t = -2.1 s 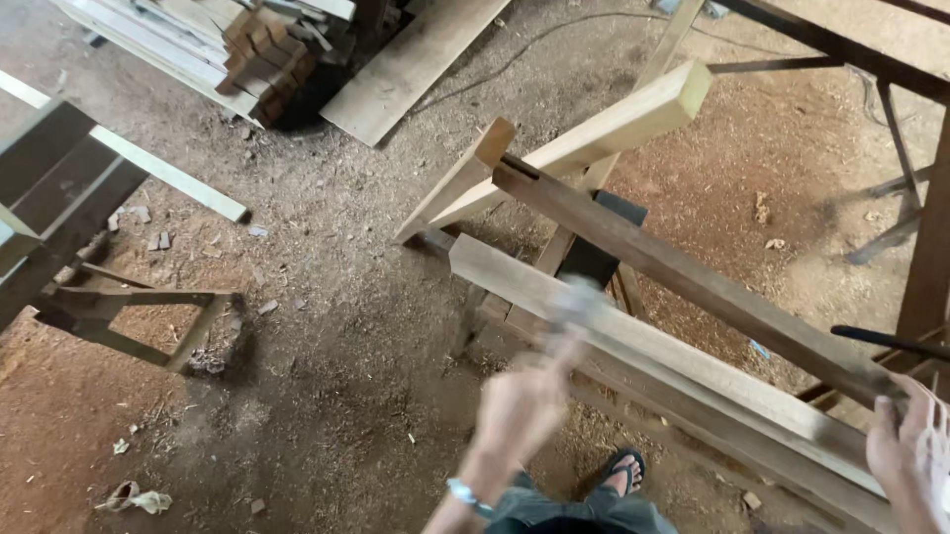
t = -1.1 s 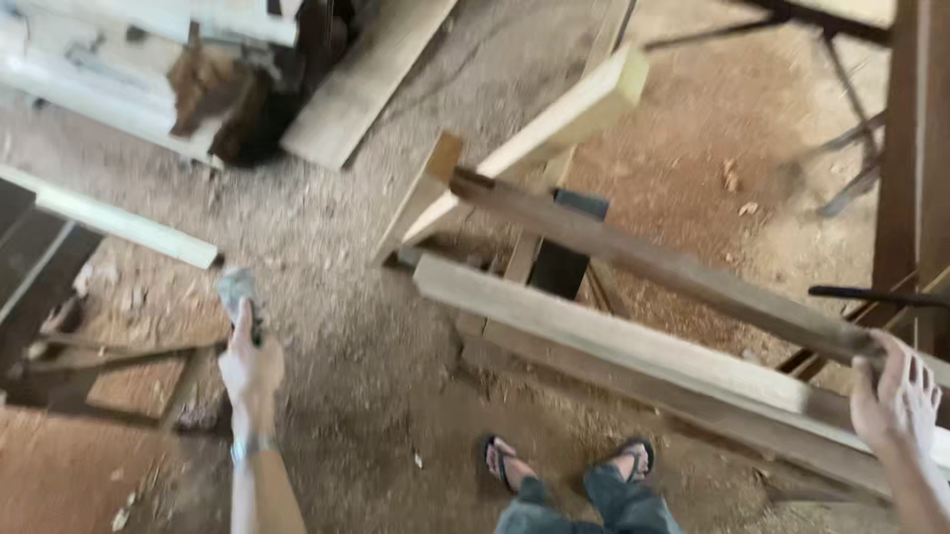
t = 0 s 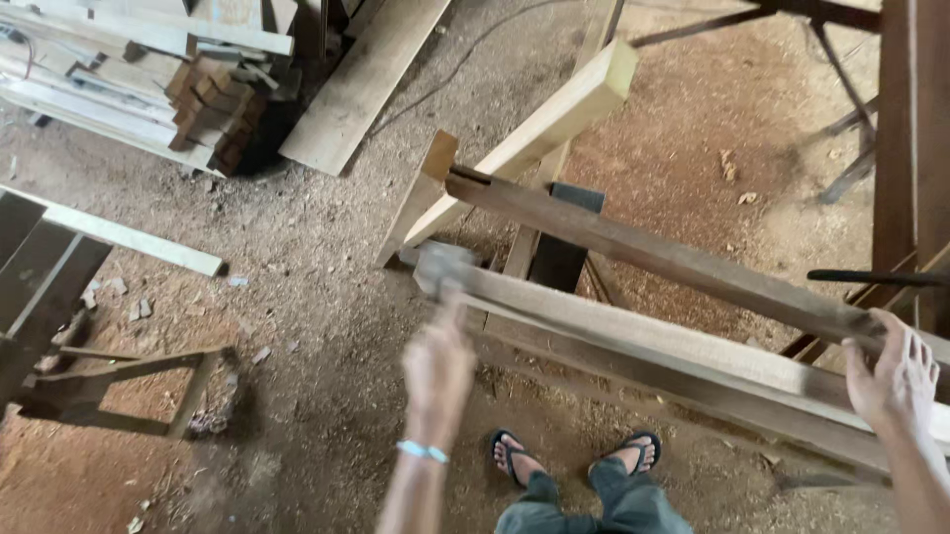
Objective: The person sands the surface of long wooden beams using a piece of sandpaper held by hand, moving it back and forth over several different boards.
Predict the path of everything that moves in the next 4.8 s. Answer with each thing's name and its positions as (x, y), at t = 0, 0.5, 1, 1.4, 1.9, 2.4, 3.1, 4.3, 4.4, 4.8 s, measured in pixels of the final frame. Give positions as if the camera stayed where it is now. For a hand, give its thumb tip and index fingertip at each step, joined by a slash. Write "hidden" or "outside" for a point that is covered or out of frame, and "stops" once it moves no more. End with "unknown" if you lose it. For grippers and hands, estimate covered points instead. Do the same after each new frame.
scraper with sandpaper-wrapped blade: (445, 292) (582, 329) (599, 328) (586, 328) (610, 342) (629, 349) (393, 279) (470, 303) (391, 278) (415, 268)
long pale wooden beam: (705, 360) (705, 360) (705, 360) (705, 360) (705, 360) (705, 360) (705, 360) (685, 360) (678, 350) (684, 348)
left hand: (458, 329)/(454, 282) (547, 356)/(560, 319) (562, 360)/(573, 319) (554, 356)/(555, 321) (562, 365)/(574, 332) (584, 381)/(609, 337) (452, 329)/(448, 295) (482, 357)/(493, 311) (439, 335)/(439, 293) (449, 327)/(453, 296)
right hand: (849, 338)/(883, 316) (840, 338)/(874, 314) (841, 339)/(879, 314) (843, 343)/(878, 316) (847, 343)/(881, 317) (844, 343)/(878, 317) (691, 334)/(701, 304) (692, 325)/(683, 319) (695, 327)/(686, 322) (704, 326)/(692, 318)

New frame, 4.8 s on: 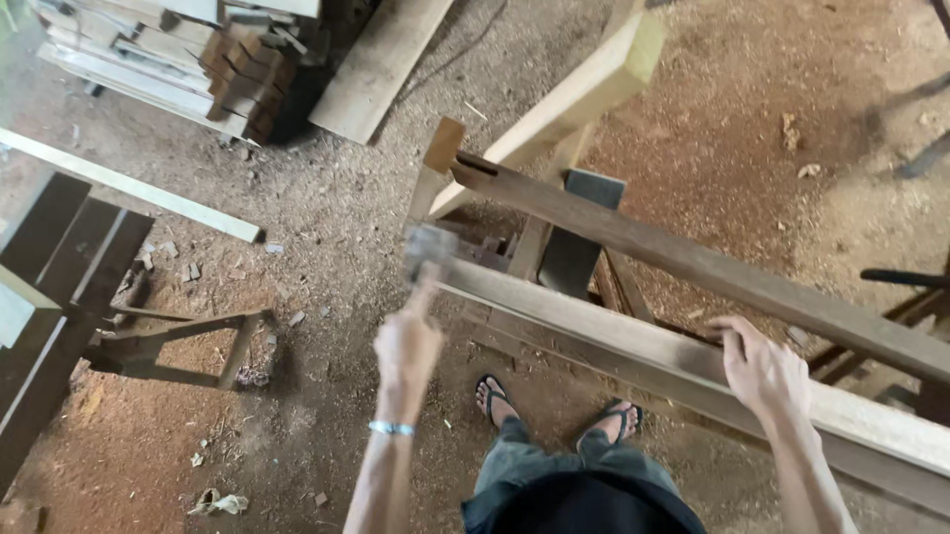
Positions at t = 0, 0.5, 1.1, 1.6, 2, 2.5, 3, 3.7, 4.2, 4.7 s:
scraper with sandpaper-wrapped blade: (426, 270) (409, 277) (494, 303) (579, 321) (405, 289) (343, 303) (594, 392) (757, 454) outside outside
long pale wooden beam: (705, 366) (720, 381) (707, 391) (709, 385) (712, 393) (694, 396) (623, 376) (636, 397) (650, 395) (642, 385)
left hand: (459, 332)/(464, 300) (449, 333)/(454, 283) (484, 366)/(489, 305) (542, 344)/(549, 330) (439, 349)/(430, 292) (392, 359)/(381, 297) (563, 447)/(590, 379) (507, 389)/(522, 342) (511, 376)/(521, 331) (538, 368)/(549, 331)
right hand: (727, 342)/(715, 331) (733, 346)/(720, 337) (744, 343)/(740, 323) (753, 341)/(752, 319) (742, 351)/(743, 325) (772, 425)/(772, 408) (601, 427)/(602, 402) (767, 491)/(751, 486) outside outside

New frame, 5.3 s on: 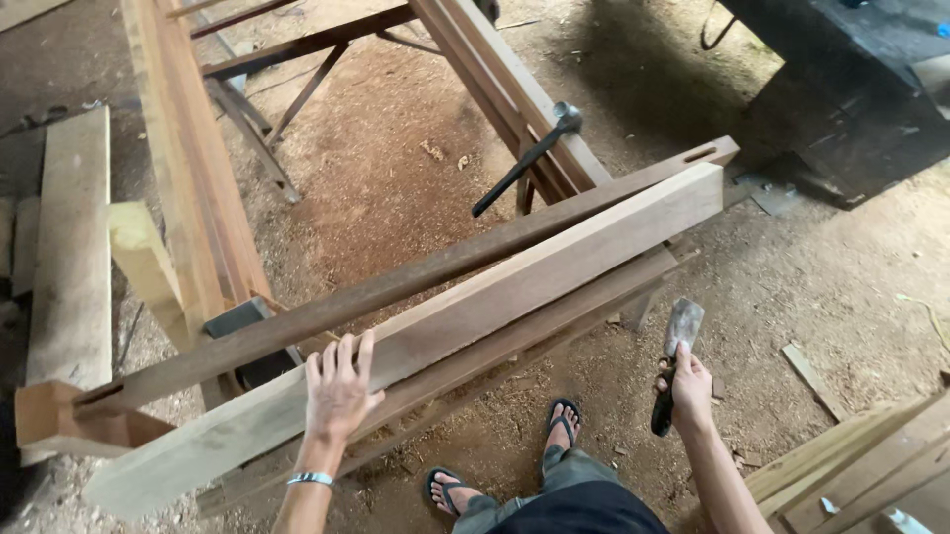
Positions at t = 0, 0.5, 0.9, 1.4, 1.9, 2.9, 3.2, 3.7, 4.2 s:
scraper with sandpaper-wrapped blade: (675, 357) (687, 376) (686, 370) (701, 354) (661, 358) (696, 403) (671, 377) (667, 351) (726, 328)
long pale wooden beam: (438, 329) (449, 331) (447, 309) (478, 294) (454, 300) (457, 296) (464, 313) (476, 325) (476, 325)
left hand: (382, 398)/(366, 330) (372, 405)/(369, 332) (404, 381)/(400, 332) (415, 365)/(395, 324) (410, 348)/(380, 303) (394, 359)/(364, 321) (407, 367)/(381, 336) (457, 359)/(427, 306) (657, 320)/(648, 293)
right hand: (687, 346)/(672, 359) (699, 365)/(682, 377) (698, 361)/(682, 369) (711, 341)/(691, 347) (672, 351)/(656, 365) (706, 392)/(687, 399) (683, 365)/(662, 378) (658, 343)/(652, 357) (726, 312)/(705, 330)

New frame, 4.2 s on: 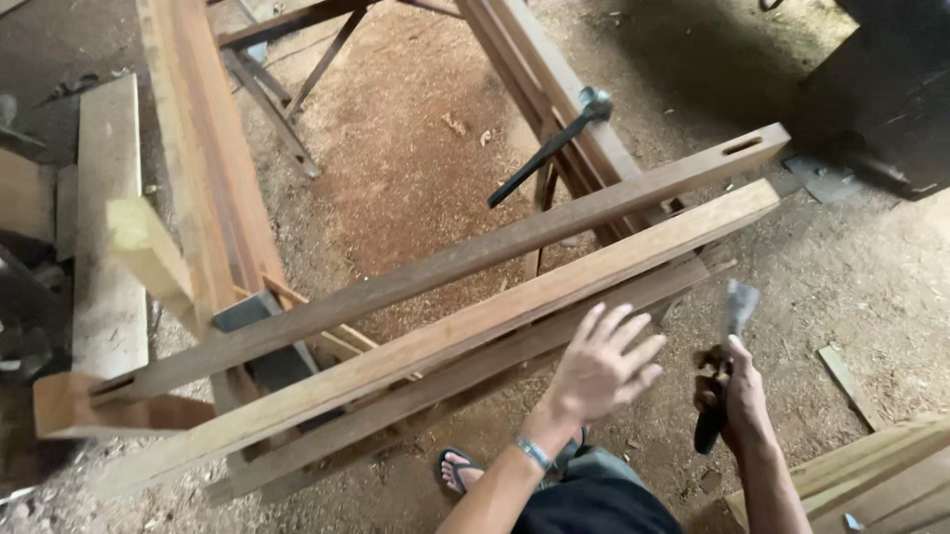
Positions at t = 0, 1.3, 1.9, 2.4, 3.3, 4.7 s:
scraper with sandpaper-wrapped blade: (730, 353) (654, 335) (580, 319) (581, 291) (635, 241) (591, 262)
long pale wooden beam: (468, 329) (468, 329) (468, 329) (464, 346) (480, 350) (476, 347)
left hand: (647, 352)/(640, 320) (649, 313)/(651, 306) (575, 305)/(568, 302) (499, 306)/(487, 282) (477, 341)/(452, 310) (478, 333)/(452, 300)
right hand: (731, 336)/(707, 353) (673, 313)/(633, 357) (585, 320)/(581, 310) (576, 301)/(579, 315) (644, 250)/(662, 263) (624, 252)/(632, 259)

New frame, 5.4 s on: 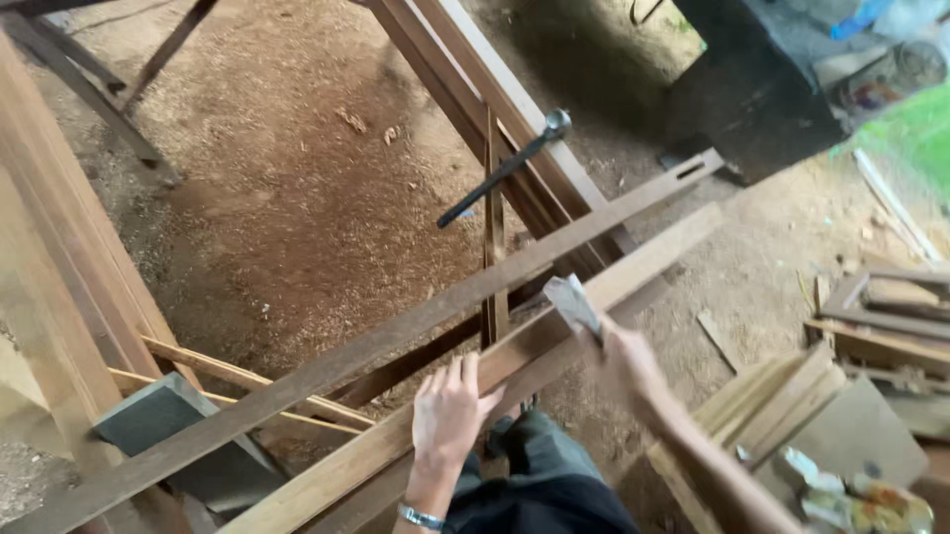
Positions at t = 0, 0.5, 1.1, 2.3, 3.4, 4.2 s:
scraper with sandpaper-wrapped blade: (583, 322) (671, 241) (670, 251) (560, 326) (574, 364) (580, 353)
long pale wooden beam: (468, 381) (457, 367) (465, 364) (466, 369) (455, 389) (450, 367)
left hand: (500, 383)/(467, 352) (499, 380)/(464, 352) (500, 380)/(466, 353) (500, 384)/(469, 348) (504, 385)/(464, 350) (568, 350)/(553, 350)
right hand: (624, 284)/(620, 285) (631, 288)/(621, 288) (626, 296)/(602, 290) (598, 297)/(593, 299) (584, 348)/(575, 377) (591, 334)/(587, 377)

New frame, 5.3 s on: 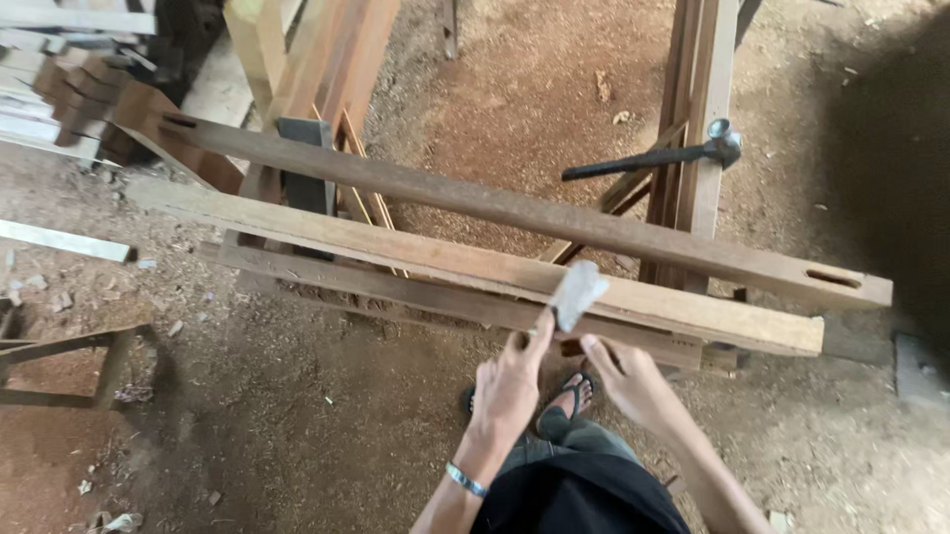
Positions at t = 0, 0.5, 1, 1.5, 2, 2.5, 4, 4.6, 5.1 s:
scraper with sandpaper-wrapped blade: (566, 311) (533, 300) (564, 301) (456, 258) (574, 297) (459, 266) (464, 277) (437, 279) (476, 342)
left hand: (533, 357)/(545, 309) (530, 336)/(526, 292) (529, 320)/(524, 302) (500, 298)/(484, 279) (545, 320)/(537, 299) (502, 294)/(509, 326) (494, 313)/(477, 279) (481, 331)/(457, 290) (484, 367)/(491, 340)
right hand: (589, 347)/(579, 346) (606, 283)/(605, 261) (617, 267)/(620, 269) (623, 268)/(625, 280) (625, 269)/(627, 275) (623, 265)/(625, 272) (623, 263)/(627, 276) (625, 269)/(629, 280) (626, 268)/(632, 281)

